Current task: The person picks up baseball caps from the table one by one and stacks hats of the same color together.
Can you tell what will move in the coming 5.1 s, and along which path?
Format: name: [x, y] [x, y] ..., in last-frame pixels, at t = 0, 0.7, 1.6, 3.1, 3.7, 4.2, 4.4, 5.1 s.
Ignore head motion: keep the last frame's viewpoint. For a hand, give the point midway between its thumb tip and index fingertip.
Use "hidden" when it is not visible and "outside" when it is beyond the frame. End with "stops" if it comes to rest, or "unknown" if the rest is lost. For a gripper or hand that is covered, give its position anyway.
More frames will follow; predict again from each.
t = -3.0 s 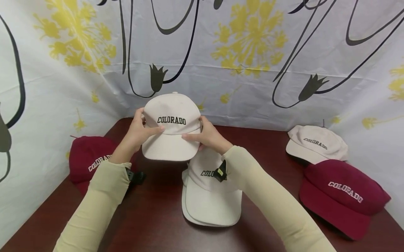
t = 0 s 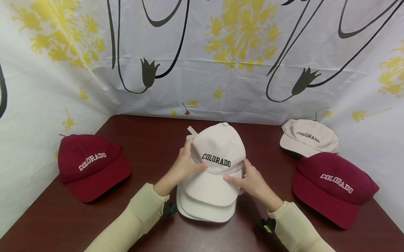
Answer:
white Colorado cap: [215, 164] [214, 169] [213, 172] [215, 155] stops
left hand: [205, 152] [203, 158] [201, 162] [230, 135] [255, 132] [277, 132] [284, 132] [299, 129]
right hand: [234, 170] [232, 174] [232, 176] [269, 162] [291, 152] [305, 148] [312, 146] [323, 136]

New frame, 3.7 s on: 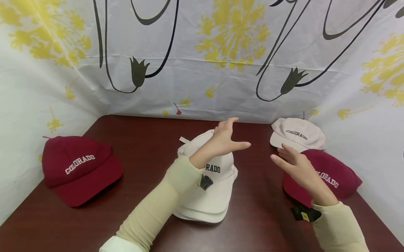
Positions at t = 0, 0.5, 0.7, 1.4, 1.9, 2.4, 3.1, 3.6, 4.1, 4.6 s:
left hand: [247, 131] [267, 130] [274, 131] [288, 128] [289, 127] [286, 127] [277, 136] [283, 138] stops
right hand: [281, 150] [294, 146] [301, 144] [311, 133] [306, 122] [307, 121] [308, 132] [307, 139] stops

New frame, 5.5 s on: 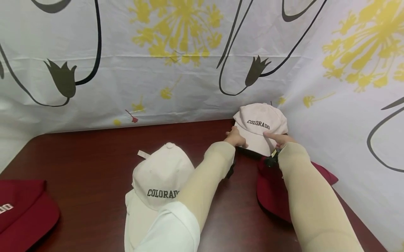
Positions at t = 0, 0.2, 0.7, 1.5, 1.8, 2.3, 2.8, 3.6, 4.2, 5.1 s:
white Colorado cap: [259, 128] [258, 125] [255, 120] [251, 121] [249, 124] [244, 127] [227, 135] [182, 152] [161, 169] [162, 189]
left hand: [244, 135] [242, 133] [240, 132] [234, 125] [230, 123] [222, 122] [205, 129] [159, 149] [137, 171] [140, 192]
right hand: [268, 138] [267, 133] [269, 128] [265, 131] [263, 131] [259, 135] [245, 143] [206, 158] [190, 173] [193, 193]

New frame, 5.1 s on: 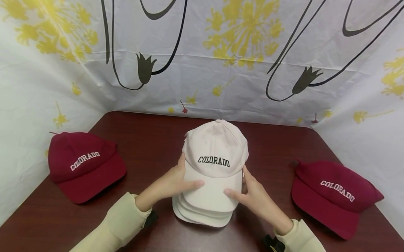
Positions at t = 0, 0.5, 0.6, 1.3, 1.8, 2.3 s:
left hand: [195, 165] [194, 171] [194, 171] [194, 174] [194, 176] [196, 167]
right hand: [237, 176] [236, 182] [237, 182] [235, 184] [235, 184] [242, 181]

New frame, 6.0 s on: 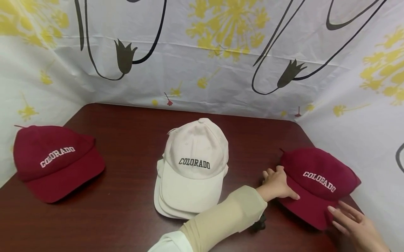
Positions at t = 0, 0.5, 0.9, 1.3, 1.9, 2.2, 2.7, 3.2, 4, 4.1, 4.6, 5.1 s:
maroon Colorado cap: [317, 186] [308, 175] [293, 170] [273, 178] [269, 180] stops
left hand: [295, 183] [286, 173] [271, 174] [254, 180] [252, 185] [252, 185] [252, 182] [250, 173] [201, 155] [194, 153] [152, 147] [110, 144]
right hand: [341, 205] [325, 189] [311, 182] [292, 188] [280, 189] [280, 190] [300, 183] [292, 170] [238, 155] [233, 151] [193, 141] [148, 137]

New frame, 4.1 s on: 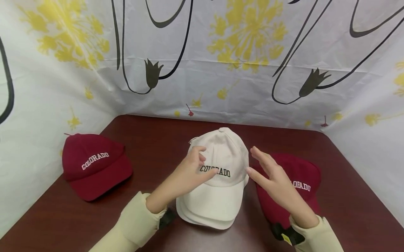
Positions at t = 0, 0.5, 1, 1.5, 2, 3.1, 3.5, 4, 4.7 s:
maroon Colorado cap: [95, 165] [95, 165] [95, 165] [95, 165] [95, 165] [93, 165] [96, 166] [96, 159] [116, 134]
left hand: [215, 159] [175, 152] [139, 150] [118, 159] [91, 174] [85, 181] [83, 179] [78, 171] [96, 146]
right hand: [253, 158] [213, 147] [172, 143] [143, 148] [116, 161] [118, 169] [120, 169] [122, 160] [144, 137]

